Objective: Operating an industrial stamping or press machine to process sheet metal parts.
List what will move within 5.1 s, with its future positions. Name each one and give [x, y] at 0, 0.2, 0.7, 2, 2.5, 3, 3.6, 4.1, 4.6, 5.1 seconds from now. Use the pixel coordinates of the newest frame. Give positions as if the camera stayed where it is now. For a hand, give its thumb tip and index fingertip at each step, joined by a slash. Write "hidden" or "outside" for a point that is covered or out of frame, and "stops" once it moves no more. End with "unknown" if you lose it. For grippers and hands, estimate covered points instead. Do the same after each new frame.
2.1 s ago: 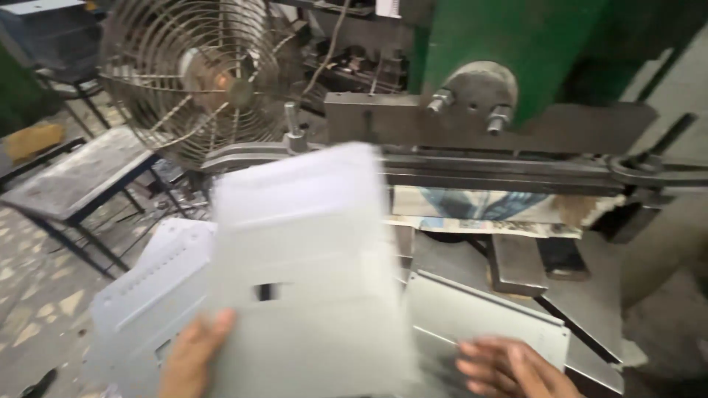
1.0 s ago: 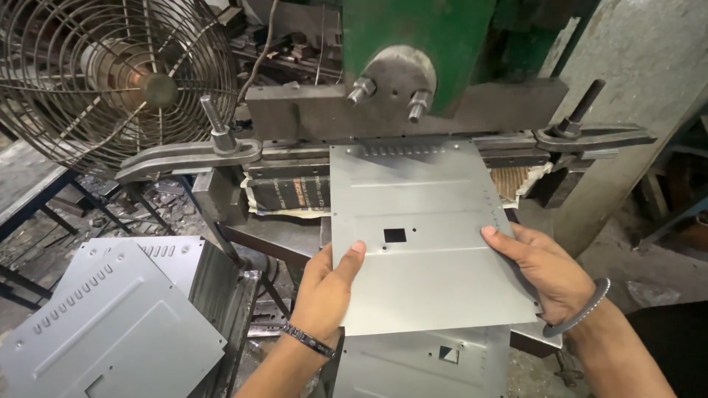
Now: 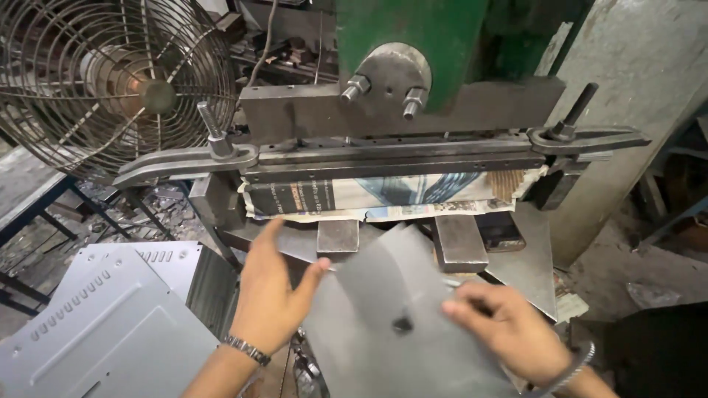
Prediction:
grey slotted sheet metal panel: [404, 332] [411, 266] [423, 229] [429, 351] stops
grey slotted sheet metal panel: [105, 343] [105, 343] [105, 343] [105, 343] [164, 321] [420, 234] [421, 233] [421, 231] [365, 334] [423, 233]
left hand: [333, 281]/[308, 240] [341, 242]/[319, 230] [349, 202]/[362, 212] [157, 336]/[101, 329] [128, 334]/[126, 296] [352, 208]/[362, 213] [355, 208]/[363, 210] [356, 252]/[351, 249] [339, 295]/[337, 263] [348, 193]/[352, 216]
right hand: [441, 321]/[447, 324] [486, 237]/[474, 245] [483, 186]/[471, 189] [553, 274]/[537, 284] [473, 278]/[452, 282] [482, 222]/[471, 230] [483, 223]/[473, 231] [491, 211]/[500, 206] [416, 326]/[415, 298] [479, 193]/[471, 200]

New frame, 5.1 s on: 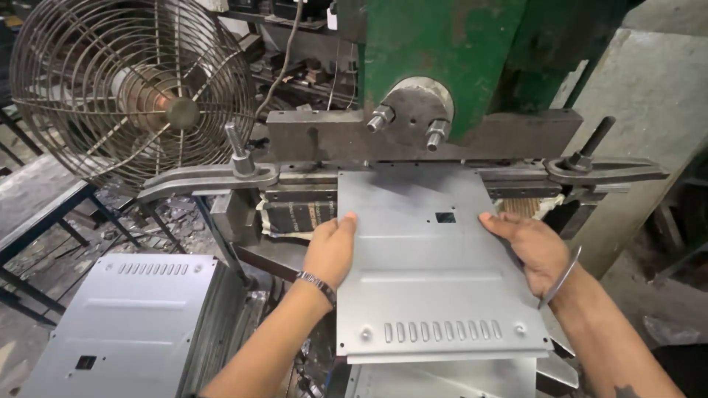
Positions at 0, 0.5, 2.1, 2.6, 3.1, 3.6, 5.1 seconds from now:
grey slotted sheet metal panel: [431, 260] [432, 256] outside stops
grey slotted sheet metal panel: [122, 337] [122, 337] outside [362, 302] [431, 261] [431, 267] [427, 258]
left hand: [354, 214]/[358, 237] [351, 211]/[355, 238] outside [280, 315]/[300, 303] [365, 263]/[378, 264] [363, 264]/[372, 267] [355, 215]/[345, 238]
right hand: [484, 217]/[476, 224] [484, 215]/[475, 217] [507, 369]/[497, 374] [454, 294]/[436, 304] [489, 246]/[480, 255] [489, 247]/[479, 258] [478, 225]/[462, 232]

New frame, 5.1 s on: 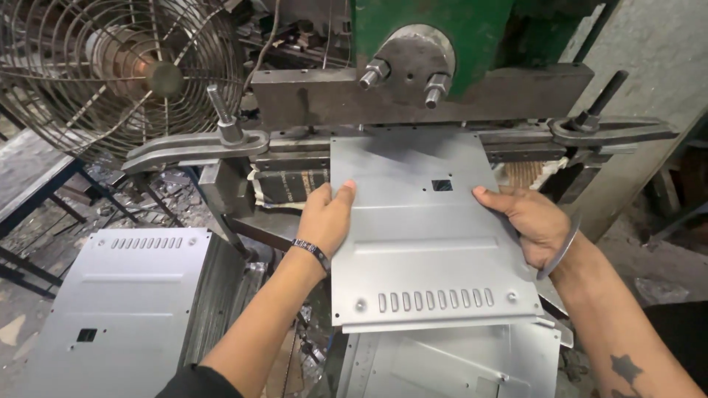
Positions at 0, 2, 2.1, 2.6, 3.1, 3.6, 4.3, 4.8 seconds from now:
grey slotted sheet metal panel: [426, 227] [436, 353] stops
grey slotted sheet metal panel: [122, 321] hidden [182, 332] [435, 229] [444, 230] [449, 282] [427, 266] [434, 225]
right hand: [479, 193]/[463, 201] [440, 310]/[434, 298] [429, 303]/[422, 299] [503, 226]/[490, 234] [507, 226]/[492, 234] [418, 252]/[422, 205] [489, 204]/[481, 211] [501, 175]/[490, 180]

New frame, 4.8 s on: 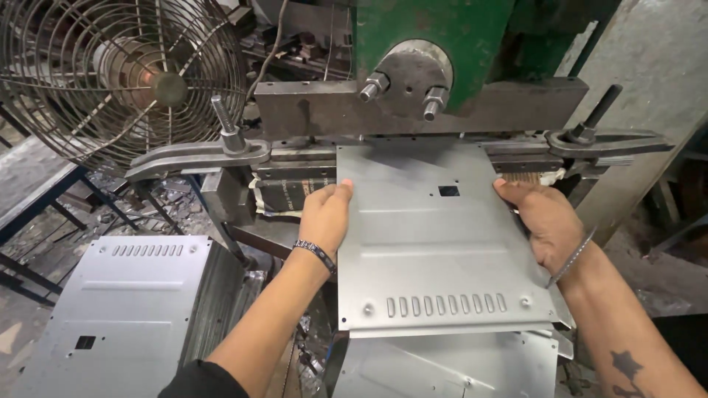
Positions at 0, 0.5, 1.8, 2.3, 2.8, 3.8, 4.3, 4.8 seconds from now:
grey slotted sheet metal panel: [434, 232] [432, 238] [442, 370] stops
grey slotted sheet metal panel: [122, 324] [122, 324] [122, 324] hidden hidden [432, 240] [434, 240] [390, 281]
right hand: [499, 183]/[488, 188] [497, 186]/[488, 188] [496, 308]/[479, 319] [414, 390]/[422, 389] [423, 332]/[404, 342] [491, 182]/[480, 184] [492, 176]/[489, 173] [501, 203]/[518, 176]

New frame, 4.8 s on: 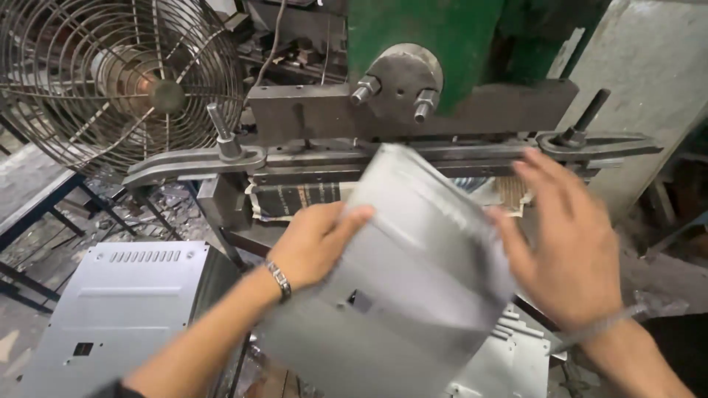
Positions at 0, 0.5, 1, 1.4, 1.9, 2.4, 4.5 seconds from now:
grey slotted sheet metal panel: [387, 287] [372, 287] [419, 251] [430, 242] [430, 244] [433, 250] [426, 372]
left hand: [359, 205]/[355, 224] [376, 246]/[363, 192] [344, 202]/[340, 220] [348, 192]/[348, 219] [348, 192]/[352, 216] [350, 204]/[360, 219] unknown
right hand: [494, 211]/[511, 184] [443, 301]/[434, 306] [508, 267]/[492, 273] [497, 203]/[482, 210] [488, 194]/[480, 194] [495, 201]/[481, 209] [450, 320]/[441, 334]

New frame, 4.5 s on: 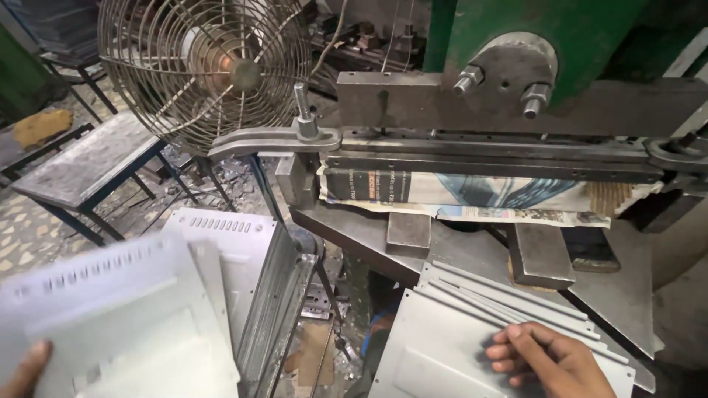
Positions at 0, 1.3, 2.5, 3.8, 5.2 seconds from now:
grey slotted sheet metal panel: hidden [523, 249] [511, 365] [521, 245] [514, 393]
grey slotted sheet metal panel: hidden [220, 280] [220, 280] [220, 280] [184, 288]
right hand: [515, 326]/[503, 338] [571, 207]/[554, 218] [501, 323]/[505, 300] [569, 204]/[573, 217] [504, 322]/[479, 325]

